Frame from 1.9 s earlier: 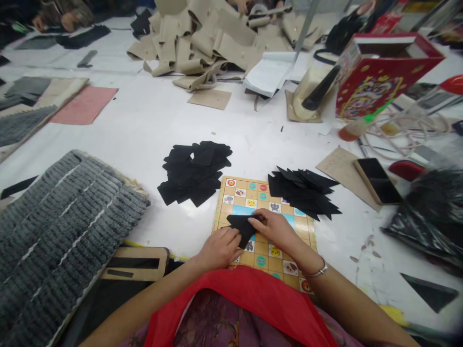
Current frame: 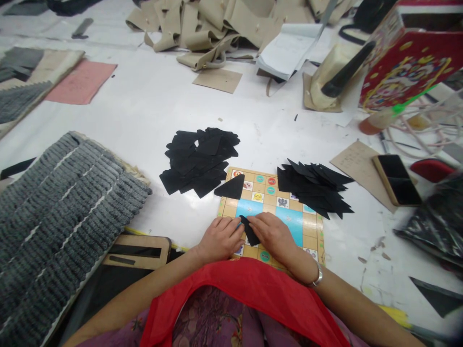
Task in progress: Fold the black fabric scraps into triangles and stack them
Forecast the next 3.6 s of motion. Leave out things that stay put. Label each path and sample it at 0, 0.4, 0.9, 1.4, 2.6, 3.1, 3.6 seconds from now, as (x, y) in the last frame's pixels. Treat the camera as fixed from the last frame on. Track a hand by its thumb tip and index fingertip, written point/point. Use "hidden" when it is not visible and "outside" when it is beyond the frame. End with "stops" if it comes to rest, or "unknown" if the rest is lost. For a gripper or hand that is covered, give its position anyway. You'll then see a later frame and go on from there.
black fabric triangle: (250, 232) (249, 234) (242, 230) (235, 227) (245, 224) (249, 225) (245, 219)

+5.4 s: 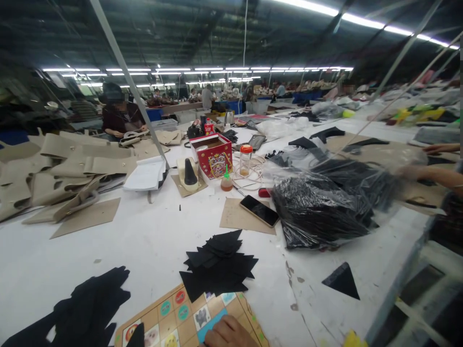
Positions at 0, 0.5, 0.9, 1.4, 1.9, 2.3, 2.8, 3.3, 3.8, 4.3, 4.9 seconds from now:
black fabric triangle: (136, 337) (136, 337) (136, 337) (141, 333) outside outside outside outside outside outside outside
right hand: (202, 346)/(207, 345) outside/(207, 346) outside outside outside outside outside outside outside outside outside

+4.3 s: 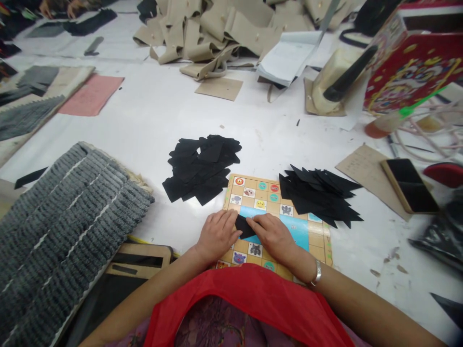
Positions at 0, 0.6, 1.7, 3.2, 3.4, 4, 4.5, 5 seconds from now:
black fabric triangle: hidden hidden hidden (255, 233) (248, 235) (244, 239) (243, 241) (235, 239)
left hand: (239, 231)/(237, 213) (251, 247)/(247, 220) (267, 259)/(264, 228) (248, 247)/(248, 240) (238, 248)/(243, 238) (238, 250)/(239, 236) (240, 250)/(236, 229) (230, 242)/(230, 228)
right hand: (255, 229)/(247, 221) (267, 234)/(258, 225) (283, 240)/(274, 229) (266, 218)/(262, 211) (250, 225)/(248, 216) (245, 232)/(242, 228) (247, 238)/(239, 230) (237, 234)/(232, 226)

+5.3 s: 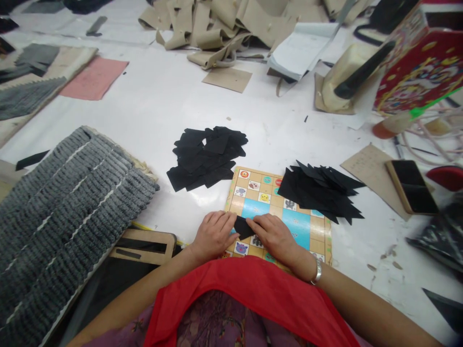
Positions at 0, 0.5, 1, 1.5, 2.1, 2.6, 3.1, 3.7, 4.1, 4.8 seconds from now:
black fabric triangle: (243, 227) (249, 229) (255, 228) (250, 225) (249, 225) (294, 201) hidden hidden hidden hidden
black fabric triangle: hidden hidden hidden hidden hidden hidden hidden (256, 217) (258, 230) (263, 240)
black fabric triangle: hidden hidden hidden hidden hidden hidden hidden (235, 214) (241, 215) (245, 210)
left hand: (237, 234)/(236, 216) (249, 245)/(245, 218) (259, 252)/(255, 224) (263, 255)/(260, 225) (265, 261)/(262, 226) (229, 203)/(229, 193) (211, 185)/(211, 188) (247, 228)/(244, 226) (244, 237)/(250, 228) (256, 247)/(256, 232)
right hand: (256, 229)/(248, 222) (266, 234)/(258, 226) (274, 238)/(265, 228) (280, 237)/(270, 227) (281, 238)/(269, 228) (316, 220)/(302, 208) (299, 204)/(294, 195) (268, 208)/(260, 209) (260, 225)/(259, 214) (262, 226)/(264, 225)

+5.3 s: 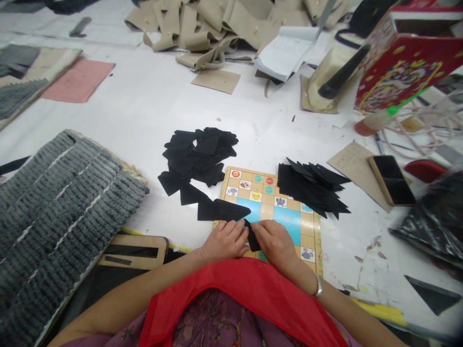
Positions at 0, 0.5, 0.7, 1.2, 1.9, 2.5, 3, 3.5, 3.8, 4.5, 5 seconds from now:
black fabric triangle: (231, 210) (231, 210) (231, 210) (231, 210) (231, 210) (231, 210) (231, 210) (231, 210) (231, 210) (242, 215) (263, 233)
black fabric triangle: (206, 211) (206, 211) (206, 211) (206, 211) (206, 211) (206, 211) (206, 211) (206, 211) (206, 211) (215, 206) (230, 205)
left hand: (249, 244)/(247, 230) (250, 244)/(248, 221) (248, 245)/(246, 222) (242, 241)/(243, 225) (254, 256)/(253, 227) (264, 262)/(261, 233) (269, 268)/(268, 236) (269, 267)/(271, 238) (269, 272)/(271, 238) (233, 228)/(239, 218) (226, 214)/(227, 203)
right hand: (256, 232)/(252, 227) (257, 237)/(249, 227) (257, 237)/(249, 226) (256, 234)/(247, 225) (274, 244)/(263, 234) (279, 248)/(270, 239) (284, 255)/(274, 243) (289, 255)/(279, 242) (284, 259)/(276, 243) (291, 222)/(282, 210) (275, 236)/(265, 228)

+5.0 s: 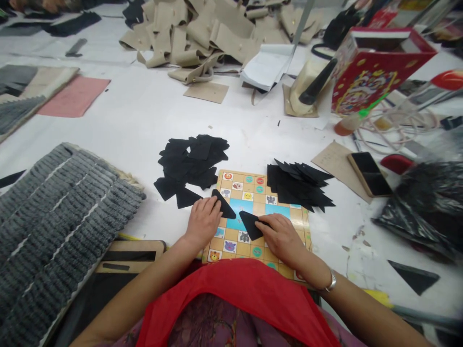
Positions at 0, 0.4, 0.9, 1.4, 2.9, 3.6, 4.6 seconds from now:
left hand: (220, 213)/(221, 203) (247, 237)/(247, 223) (251, 243)/(246, 222) (246, 233)/(243, 219) (255, 244)/(253, 219) (267, 255)/(267, 226) (266, 255)/(267, 227)
right hand: (266, 231)/(257, 225) (251, 221)/(254, 215) (250, 220)/(252, 218) (253, 226)/(247, 218) (273, 234)/(264, 227) (279, 240)/(271, 231) (278, 244)/(268, 231)

